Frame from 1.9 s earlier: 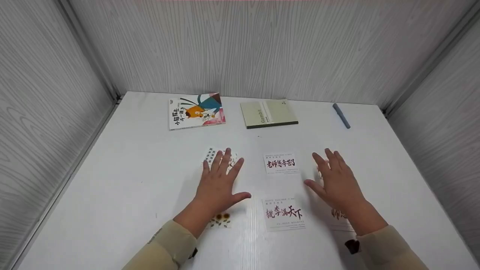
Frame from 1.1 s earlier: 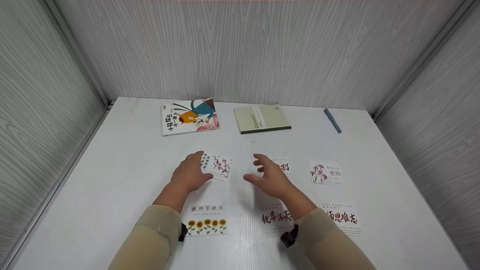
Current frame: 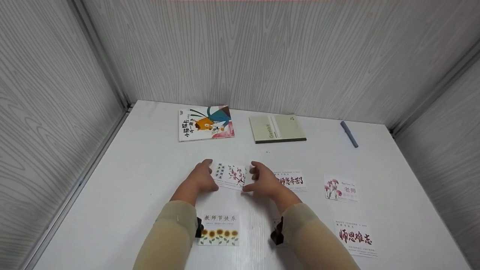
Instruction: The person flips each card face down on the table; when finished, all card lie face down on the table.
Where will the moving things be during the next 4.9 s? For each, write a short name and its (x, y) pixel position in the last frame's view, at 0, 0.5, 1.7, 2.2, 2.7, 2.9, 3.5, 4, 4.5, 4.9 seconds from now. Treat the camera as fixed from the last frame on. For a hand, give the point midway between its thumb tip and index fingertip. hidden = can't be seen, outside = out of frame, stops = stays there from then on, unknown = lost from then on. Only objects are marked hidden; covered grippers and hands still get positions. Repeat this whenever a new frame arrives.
plum blossom greeting card: (229, 175) (231, 175) (229, 173) (228, 173) (230, 174) (233, 174) (241, 171) (241, 164) (248, 168) (240, 169)
left hand: (211, 169) (212, 168) (215, 169) (214, 169) (217, 171) (221, 170) (242, 168) (243, 160) (246, 162) (235, 162)

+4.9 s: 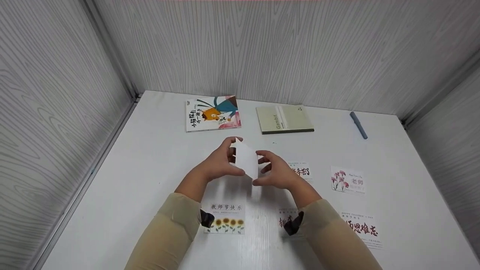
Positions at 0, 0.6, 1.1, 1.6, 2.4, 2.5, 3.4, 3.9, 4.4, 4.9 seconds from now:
plum blossom greeting card: (247, 160) (243, 161) (240, 164) (239, 168) stops
left hand: (241, 153) (234, 154) (226, 161) (225, 164) (224, 165) (223, 164) (223, 165) (234, 157) (274, 168) (278, 172)
right hand: (250, 164) (252, 164) (252, 164) (249, 167) (249, 168) (248, 167) (249, 167) (280, 153) (304, 164) (305, 168)

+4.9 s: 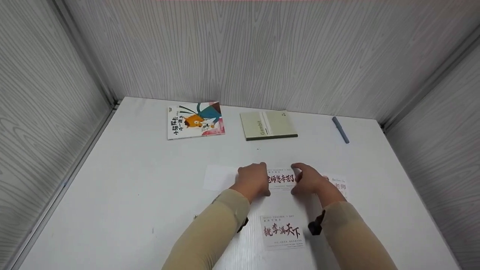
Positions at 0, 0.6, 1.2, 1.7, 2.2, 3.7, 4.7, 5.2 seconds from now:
red calligraphy card (老师您辛苦了): (281, 178) (281, 178) (282, 179) (282, 178) (283, 177) (283, 169) (286, 172) (285, 172)
left hand: (262, 179) (262, 178) (262, 179) (262, 178) (263, 177) (284, 164) (283, 164) (278, 165)

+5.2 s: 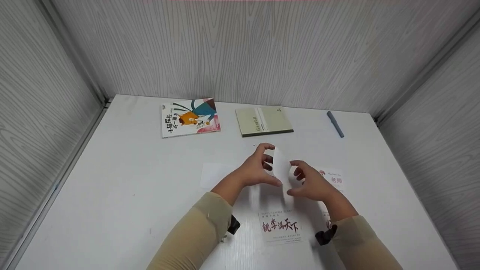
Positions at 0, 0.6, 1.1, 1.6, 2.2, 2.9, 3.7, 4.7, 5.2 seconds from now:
left hand: (275, 161) (271, 165) (264, 168) (261, 171) (261, 172) (262, 170) (261, 170) (288, 162) (307, 175)
right hand: (284, 174) (295, 168) (293, 167) (290, 171) (289, 171) (289, 171) (303, 156) (334, 177) (336, 178)

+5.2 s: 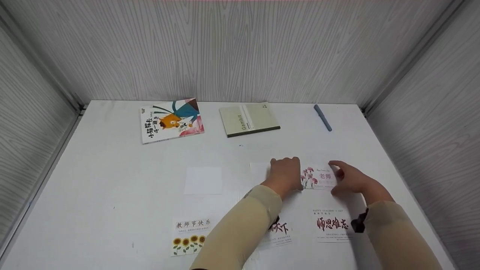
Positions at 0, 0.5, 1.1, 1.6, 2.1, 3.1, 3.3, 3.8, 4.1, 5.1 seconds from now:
pink carnation greeting card: (318, 176) (319, 176) (320, 175) (319, 174) (322, 167) (321, 165) (323, 165) (338, 162) (339, 161) (331, 169)
left hand: (295, 173) (298, 176) (299, 175) (299, 173) (306, 166) (318, 162) (321, 161) (339, 156) (340, 154) (321, 161)
right hand: (325, 174) (326, 174) (328, 172) (328, 170) (330, 161) (319, 160) (321, 160) (324, 166) (326, 169) (336, 170)

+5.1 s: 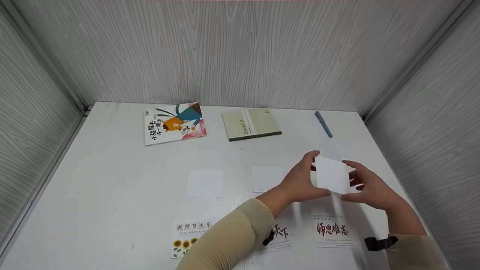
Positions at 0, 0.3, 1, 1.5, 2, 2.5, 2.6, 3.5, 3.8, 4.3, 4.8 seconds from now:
pink carnation greeting card: (332, 175) (332, 179) (328, 182) stops
left hand: (322, 167) (317, 174) (312, 180) (311, 181) (311, 179) (314, 178) (314, 176) (193, 190) (175, 229) (175, 234) (175, 234)
right hand: (337, 176) (338, 176) (334, 180) (332, 180) (334, 178) (337, 178) (338, 177) (246, 189) (218, 214) (212, 228) (212, 231)

